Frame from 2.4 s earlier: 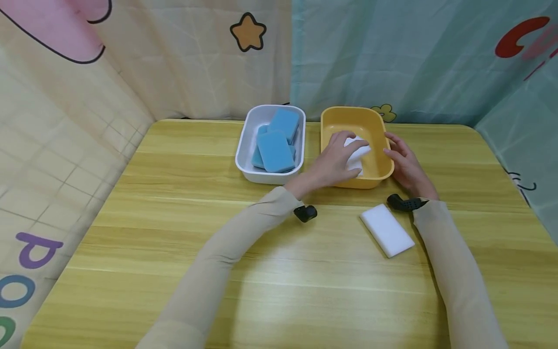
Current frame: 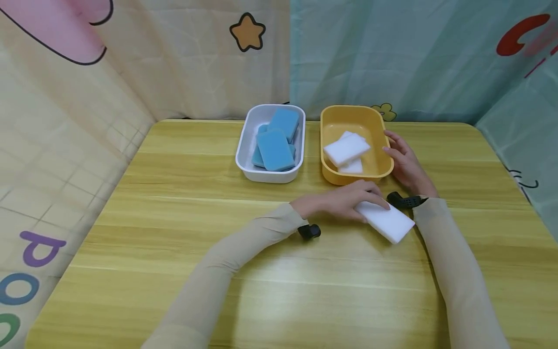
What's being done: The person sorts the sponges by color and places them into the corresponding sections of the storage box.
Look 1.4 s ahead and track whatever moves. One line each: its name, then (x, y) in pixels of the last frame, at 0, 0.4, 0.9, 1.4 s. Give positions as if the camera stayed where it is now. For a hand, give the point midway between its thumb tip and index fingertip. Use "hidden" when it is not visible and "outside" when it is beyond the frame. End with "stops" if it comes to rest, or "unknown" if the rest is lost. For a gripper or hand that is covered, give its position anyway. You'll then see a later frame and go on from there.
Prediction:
white sponge: (385, 220) (387, 205) (369, 147) (352, 136)
left hand: (378, 217) (379, 203) (362, 152) (348, 139)

